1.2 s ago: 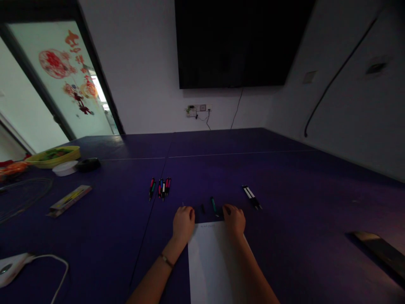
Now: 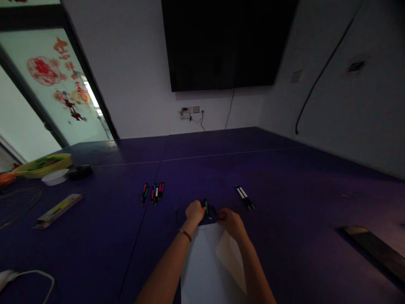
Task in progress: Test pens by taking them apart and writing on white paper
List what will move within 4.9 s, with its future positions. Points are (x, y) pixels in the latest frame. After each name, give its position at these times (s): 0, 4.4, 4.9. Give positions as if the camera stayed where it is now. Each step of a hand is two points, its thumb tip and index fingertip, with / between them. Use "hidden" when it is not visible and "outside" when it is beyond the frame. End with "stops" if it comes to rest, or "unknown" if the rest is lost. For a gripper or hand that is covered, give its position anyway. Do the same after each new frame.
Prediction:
left hand: (205, 208)/(200, 208) (167, 213)/(170, 219) (178, 219)/(180, 223)
right hand: (220, 222)/(218, 214) (243, 202)/(241, 203) (234, 205)/(231, 205)

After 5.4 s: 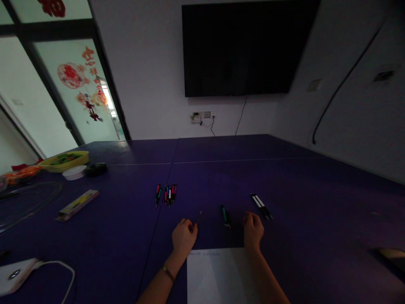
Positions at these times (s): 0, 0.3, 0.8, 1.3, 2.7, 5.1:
left hand: (193, 225)/(193, 229) (193, 229)/(192, 229) (199, 224)/(198, 225) (185, 214)/(183, 226) (168, 214)/(167, 228) unknown
right hand: (249, 214)/(245, 214) (248, 213)/(245, 214) (249, 212)/(244, 213) (257, 215)/(252, 218) (263, 216)/(257, 221) (226, 216)/(227, 212)

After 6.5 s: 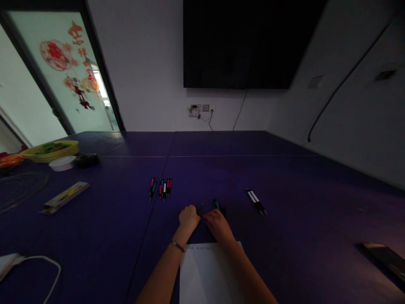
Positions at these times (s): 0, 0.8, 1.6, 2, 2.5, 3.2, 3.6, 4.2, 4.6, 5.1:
thin pen refill: (201, 210) (191, 210) (187, 208) (187, 208) (188, 208) (189, 209) (189, 209) (195, 212) stops
left hand: (197, 219)/(197, 216) (198, 210)/(194, 211) (193, 208)/(190, 209) (195, 210)/(191, 209) (195, 209)/(192, 210) (196, 210)/(194, 210) (196, 210)/(194, 211) (203, 216)/(201, 213) (197, 207)/(201, 214) (197, 206)/(202, 214)
right hand: (206, 220)/(200, 219) (212, 217)/(205, 213) (262, 203)/(260, 204) (350, 288)/(358, 296) (251, 226)/(249, 226) (204, 214)/(204, 212) (205, 214)/(205, 212) (204, 214)/(204, 212) (202, 215)/(203, 218) (202, 217)/(198, 218)

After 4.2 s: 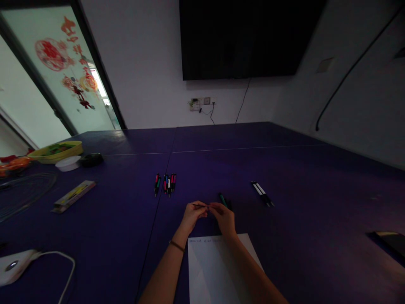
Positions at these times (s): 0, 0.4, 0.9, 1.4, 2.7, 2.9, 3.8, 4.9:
thin pen refill: (200, 206) (200, 204) (200, 204) (207, 207) hidden hidden (213, 213) (207, 212)
green pen barrel: (223, 199) (223, 199) (223, 199) (223, 199) (207, 203) (205, 204) (207, 206) (198, 200)
left hand: (209, 209)/(206, 207) (202, 200)/(206, 207) (202, 200)/(208, 208) (196, 199)/(197, 198) (205, 209)/(208, 198) (204, 207)/(207, 201) (208, 207)/(210, 202) (201, 201)/(202, 196)
right hand: (209, 208)/(210, 206) (208, 208)/(209, 211) (208, 210)/(204, 211) (213, 214)/(213, 218) (214, 206)/(208, 203) (213, 206)/(210, 199) (219, 205)/(218, 206) (213, 216)/(212, 218)

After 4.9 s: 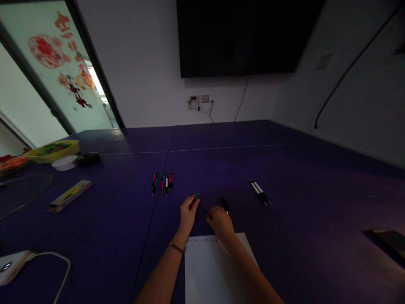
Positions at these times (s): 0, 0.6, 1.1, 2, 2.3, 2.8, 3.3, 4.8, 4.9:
thin pen refill: (204, 211) (211, 194) (209, 199) (211, 202) (214, 200) (213, 203) hidden hidden hidden
green pen barrel: (195, 199) (196, 199) (193, 198) (196, 200) (201, 203) (205, 207) (205, 211) (202, 204) (202, 204)
left hand: (199, 200)/(199, 195) (201, 201)/(201, 195) (195, 200)/(195, 193) (195, 201)/(197, 194) (201, 204)/(204, 198) (209, 209)/(211, 203) (211, 213)/(215, 211) (204, 204)/(206, 210) (205, 204)/(207, 210)
right hand: (210, 215)/(209, 217) (218, 201)/(217, 203) (218, 205)/(218, 207) (220, 204)/(220, 208) (222, 201)/(222, 203) (218, 202)/(216, 202) (214, 204)/(212, 211) (224, 202)/(222, 202) (223, 200)/(222, 199)

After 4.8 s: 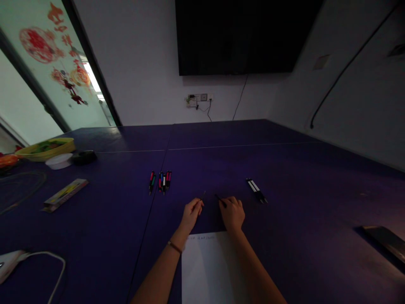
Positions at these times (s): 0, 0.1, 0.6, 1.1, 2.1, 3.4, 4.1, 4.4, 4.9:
green pen barrel: (199, 202) (199, 202) (202, 205) (203, 206) (204, 210) stops
black pen grip section: (221, 200) (219, 198) (220, 197) (217, 199) (212, 209) stops
left hand: (201, 202)/(203, 208) (202, 202)/(204, 208) (205, 206)/(208, 209) (206, 208)/(209, 208) (208, 212)/(206, 211) (207, 214)/(207, 211) stops
right hand: (221, 200)/(219, 200) (220, 198)/(219, 198) (225, 198)/(223, 198) (220, 200)/(218, 199) (211, 208)/(211, 213) (214, 211)/(212, 211) (211, 209)/(215, 218) stops

